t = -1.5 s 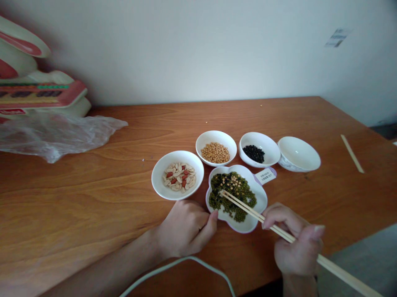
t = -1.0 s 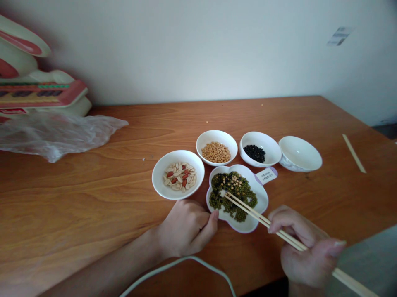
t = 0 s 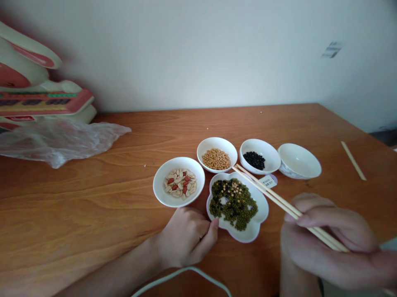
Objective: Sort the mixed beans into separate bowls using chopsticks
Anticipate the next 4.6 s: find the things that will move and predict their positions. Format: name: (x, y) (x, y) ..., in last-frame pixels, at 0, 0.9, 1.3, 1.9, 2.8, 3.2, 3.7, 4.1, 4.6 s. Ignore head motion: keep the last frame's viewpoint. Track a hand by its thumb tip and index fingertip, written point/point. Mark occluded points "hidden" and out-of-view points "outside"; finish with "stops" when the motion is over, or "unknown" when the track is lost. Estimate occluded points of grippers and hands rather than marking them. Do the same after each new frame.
pair of wooden chopsticks: (290, 210) (298, 239) (296, 242) (294, 243) (331, 181) (343, 196) (358, 216) (354, 221) (322, 212)
left hand: (217, 224)/(202, 245) (218, 218)/(205, 238) (221, 222)/(204, 239) (221, 221)/(201, 240) (226, 240)/(213, 252) (239, 260)/(217, 263) (228, 247)/(211, 263) (223, 234)/(213, 251) (218, 219)/(205, 243)
right hand: outside/(296, 222) (329, 235)/(281, 229) (319, 232)/(277, 229) (318, 235)/(276, 232) (361, 149)/(299, 187) (349, 168)/(305, 196) (347, 187)/(312, 208) (349, 191)/(307, 216) (315, 186)/(288, 213)

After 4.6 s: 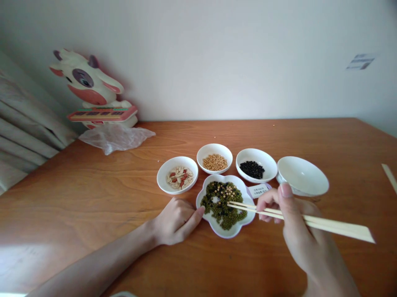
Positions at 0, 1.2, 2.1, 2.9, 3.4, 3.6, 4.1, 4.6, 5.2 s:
pair of wooden chopsticks: (288, 217) (285, 212) (289, 210) (271, 219) (267, 216) stops
right hand: (280, 189)/(262, 216) (284, 186)/(259, 213) (328, 187)/(263, 202) (259, 195)/(248, 218) (257, 192)/(244, 216) (263, 190)/(246, 214) (259, 190)/(244, 214) (261, 190)/(246, 213) (263, 191)/(245, 214)

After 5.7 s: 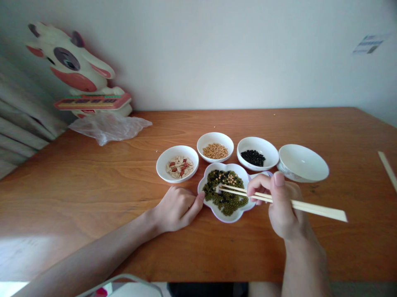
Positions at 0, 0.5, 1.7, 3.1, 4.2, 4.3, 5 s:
pair of wooden chopsticks: (275, 200) (273, 200) (271, 198) (277, 203) (276, 202) (277, 201) (290, 183)
right hand: (276, 177)/(252, 202) (275, 177)/(249, 202) (270, 175)/(247, 199) (277, 177)/(252, 205) (275, 178)/(251, 204) (276, 177)/(252, 204) (352, 164)/(266, 174)

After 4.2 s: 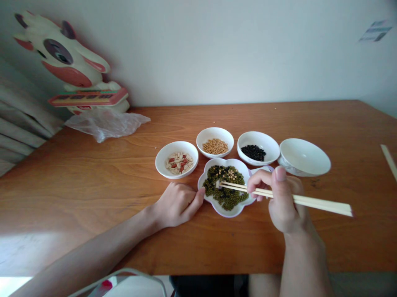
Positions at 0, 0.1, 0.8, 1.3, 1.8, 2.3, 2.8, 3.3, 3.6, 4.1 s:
pair of wooden chopsticks: (278, 196) (278, 195) (293, 177) (297, 178) (302, 187) (289, 190) (297, 205) (287, 196) (289, 198) (283, 194)
right hand: (277, 171)/(252, 199) (278, 171)/(252, 199) (359, 156)/(268, 168) (336, 153)/(268, 175) (287, 164)/(273, 188) (289, 169)/(269, 191) (310, 180)/(284, 202) (295, 171)/(272, 198) (304, 173)/(275, 202) (292, 168)/(264, 197)

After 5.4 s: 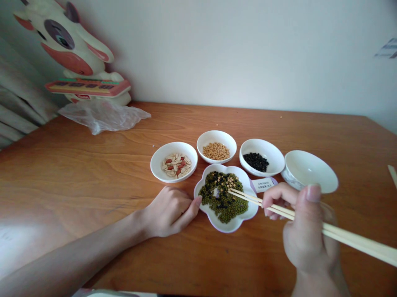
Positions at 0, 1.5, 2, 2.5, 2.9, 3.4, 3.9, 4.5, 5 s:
pair of wooden chopsticks: (295, 216) (296, 217) (296, 216) (296, 217) (299, 217) (288, 186) (308, 218) (297, 215) (297, 215)
right hand: (313, 189)/(265, 214) (306, 187)/(264, 214) (308, 187)/(264, 214) (308, 188)/(264, 214) (332, 195)/(269, 212) (350, 163)/(260, 175) (329, 192)/(273, 210) (312, 189)/(265, 210) (309, 187)/(263, 209)

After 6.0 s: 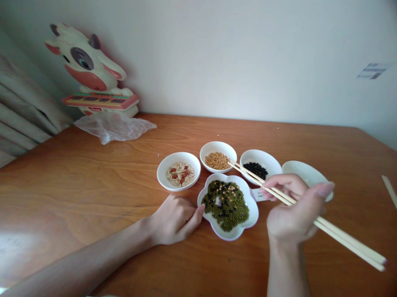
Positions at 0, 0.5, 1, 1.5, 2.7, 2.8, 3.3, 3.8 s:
pair of wooden chopsticks: (293, 205) (284, 222) (284, 223) (296, 222) (274, 214) stops
right hand: (331, 181)/(264, 189) (291, 197)/(257, 221) (287, 198)/(258, 224) (373, 228)/(281, 217) (282, 192)/(249, 209) stops

